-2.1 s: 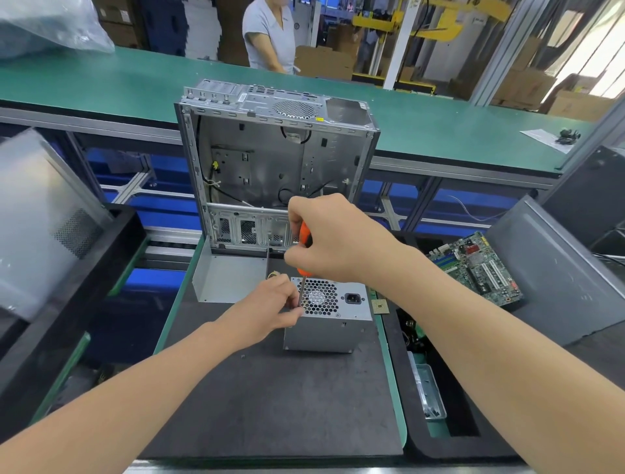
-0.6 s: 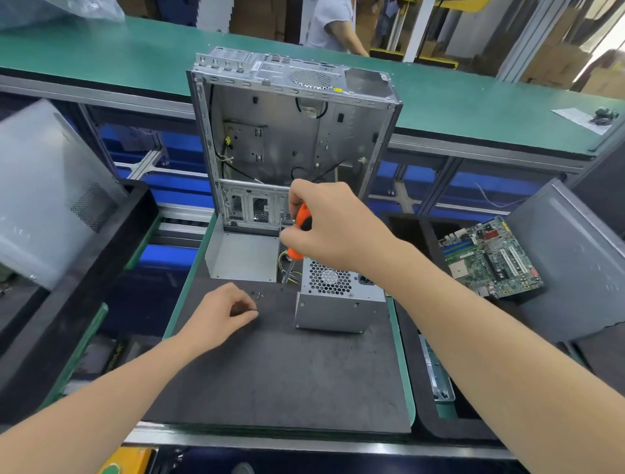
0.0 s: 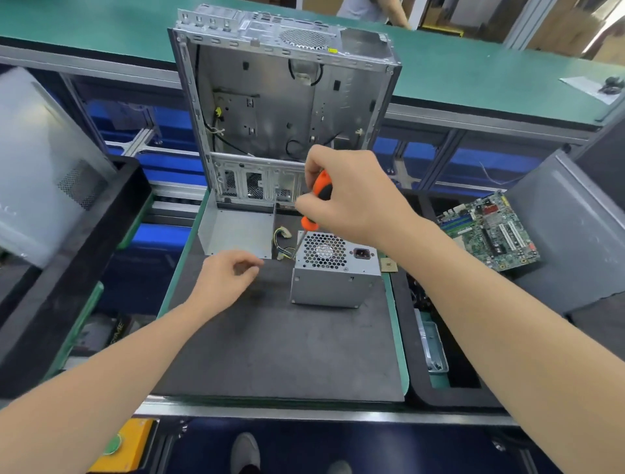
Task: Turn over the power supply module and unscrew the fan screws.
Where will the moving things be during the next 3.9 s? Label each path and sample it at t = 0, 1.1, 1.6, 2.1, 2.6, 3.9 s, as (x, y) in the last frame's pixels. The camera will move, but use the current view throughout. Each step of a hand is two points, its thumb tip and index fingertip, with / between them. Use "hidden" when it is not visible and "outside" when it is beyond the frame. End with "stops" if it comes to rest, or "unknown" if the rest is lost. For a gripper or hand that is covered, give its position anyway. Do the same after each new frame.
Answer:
orange and black screwdriver: (314, 208) (375, 213) (369, 212) (355, 215) (358, 217) (371, 213)
left hand: (256, 271)/(263, 267) (322, 255)/(347, 265) (360, 257)/(360, 258) (350, 270)/(354, 270) stops
right hand: (309, 195)/(318, 188) (369, 197)/(378, 189) (346, 181)/(377, 185) (347, 211)/(347, 202) (347, 179)/(369, 179) (364, 181)/(384, 179)

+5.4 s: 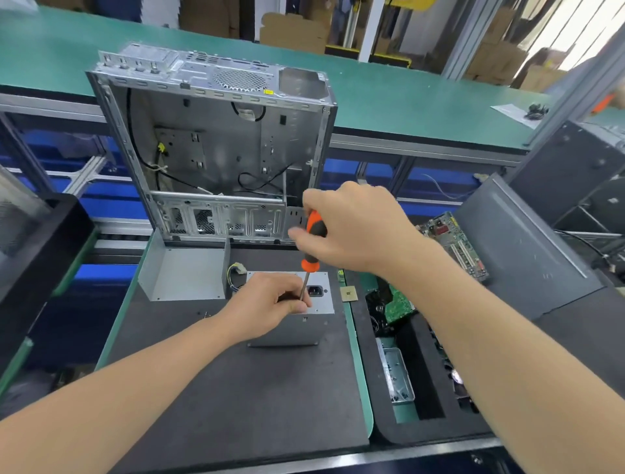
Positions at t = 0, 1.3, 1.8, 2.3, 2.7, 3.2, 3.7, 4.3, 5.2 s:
orange and black screwdriver: (312, 251) (308, 248) (307, 250) (305, 250) (307, 253) (307, 246) (314, 256) (315, 231) (277, 226)
small fan screw: hidden (298, 311) (298, 313) (298, 312) (298, 314) (299, 314) (300, 308) (274, 274) (208, 291)
left hand: (304, 304)/(304, 306) (318, 272)/(323, 257) (319, 274)/(320, 266) (311, 270)/(319, 260) (316, 270)/(321, 266) (314, 270)/(315, 265) (301, 311)/(298, 311) (273, 277)/(270, 281) (204, 293)/(213, 294)
right hand: (298, 228)/(330, 228) (286, 229)/(317, 227) (294, 245)/(305, 227) (306, 250)/(294, 235) (273, 222)/(322, 221) (293, 246)/(305, 225) (295, 233)/(313, 226) (306, 199)/(326, 201) (272, 197)/(287, 200)

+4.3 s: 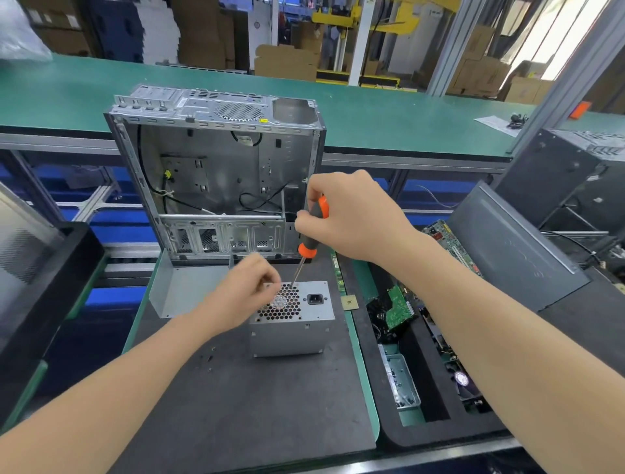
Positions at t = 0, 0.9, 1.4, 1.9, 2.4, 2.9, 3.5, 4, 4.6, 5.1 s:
orange and black screwdriver: (311, 240) (276, 238) (272, 244) (263, 234) (267, 238) (268, 238) (267, 239) (255, 237) (254, 231) (246, 232)
small fan screw: (276, 284) (215, 304) hidden hidden hidden hidden hidden hidden hidden hidden
left hand: (276, 287)/(273, 291) (212, 306)/(220, 307) (244, 301)/(258, 282) (250, 294)/(258, 283) (251, 293)/(262, 286) (251, 292)/(262, 284) (251, 293)/(261, 284) (254, 295)/(261, 280) (266, 280)/(267, 283) (265, 281)/(264, 281)
right hand: (301, 213)/(318, 214) (271, 212)/(284, 215) (268, 224)/(277, 224) (255, 224)/(262, 209) (262, 226)/(270, 212) (261, 224)/(272, 211) (262, 223)/(272, 212) (245, 222)/(259, 218) (231, 198)/(262, 201) (247, 232)/(239, 221)

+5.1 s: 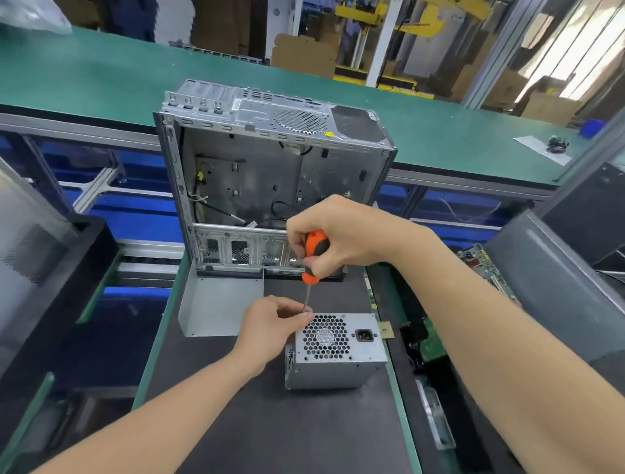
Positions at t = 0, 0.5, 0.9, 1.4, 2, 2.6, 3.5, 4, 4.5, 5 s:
orange and black screwdriver: (311, 268) (312, 264) (318, 261) (317, 267) (322, 265) (324, 266) (326, 265) (339, 265) (334, 268) (303, 278)
small fan screw: (306, 313) (305, 313) (306, 312) (305, 313) (307, 312) (307, 311) (307, 312) (311, 312) (277, 299) (232, 359)
left hand: (311, 311)/(310, 312) (311, 316)/(308, 314) (312, 314)/(309, 312) (313, 315)/(310, 311) (314, 317)/(308, 313) (311, 318)/(311, 308) (302, 318)/(308, 312) (306, 315)/(307, 315) (275, 300)/(276, 308) (228, 361)/(233, 360)
right hand: (311, 266)/(304, 255) (298, 244)/(311, 237) (291, 239)/(316, 231) (322, 266)/(311, 261) (306, 241)/(321, 240) (294, 234)/(332, 225) (313, 246)/(319, 243) (327, 241)/(335, 240) (322, 241)/(331, 242) (291, 252)/(298, 251)

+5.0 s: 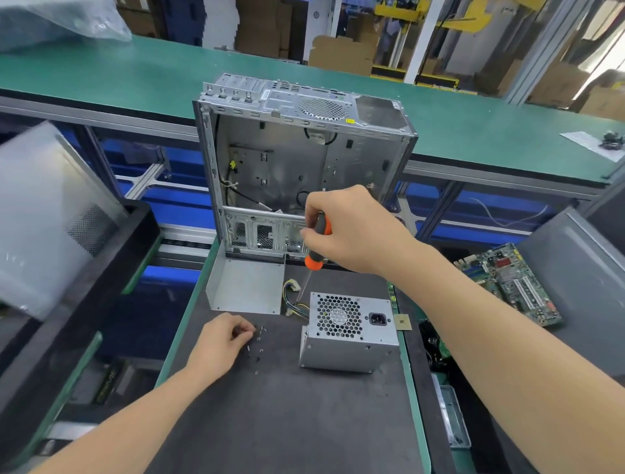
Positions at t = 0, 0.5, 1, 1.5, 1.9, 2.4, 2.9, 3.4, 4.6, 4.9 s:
orange and black screwdriver: (316, 252) (349, 245) (404, 255) (397, 254) (394, 254) (394, 254) (395, 253) (396, 254) (392, 253) (391, 253)
left hand: (248, 335)/(253, 334) (281, 298)/(285, 310) (353, 295)/(358, 304) (344, 298)/(354, 304) (344, 298)/(348, 309) (345, 295)/(335, 298) (349, 292)/(356, 301) (351, 289)/(358, 295) (354, 294)/(351, 307) (356, 292)/(353, 305)
right hand: (306, 227)/(313, 227) (345, 220)/(353, 224) (399, 232)/(409, 237) (391, 233)/(400, 238) (386, 232)/(397, 235) (387, 232)/(396, 237) (389, 230)/(399, 235) (390, 231)/(399, 235) (390, 226)/(399, 230) (389, 228)/(397, 230)

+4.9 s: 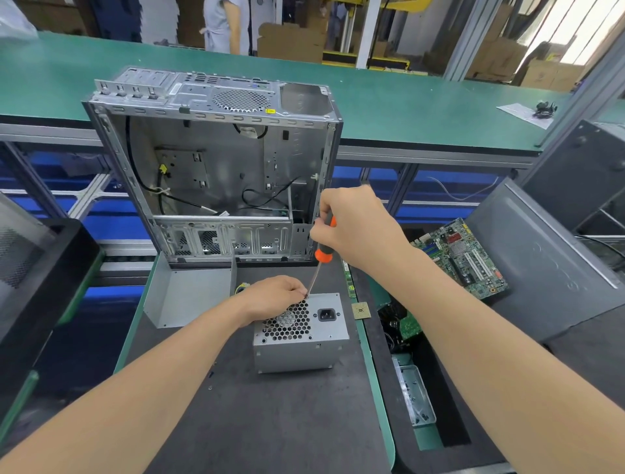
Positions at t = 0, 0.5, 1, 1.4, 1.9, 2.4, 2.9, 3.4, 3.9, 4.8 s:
orange and black screwdriver: (326, 246) (315, 246) (312, 248) (314, 252) (312, 246) (314, 248) (313, 246) (306, 251) (309, 251) (304, 250)
left hand: (304, 289)/(300, 303) (312, 302)/(311, 298) (313, 299)/(298, 308) (313, 294)/(301, 305) stops
right hand: (320, 221)/(329, 221) (291, 223)/(312, 218) (301, 239)/(301, 233) (285, 215)/(320, 218) (324, 240)/(306, 236) (308, 207)/(318, 200) (311, 237)/(305, 230) (285, 224)/(299, 228) (272, 207)/(319, 218) (275, 218)/(301, 218)

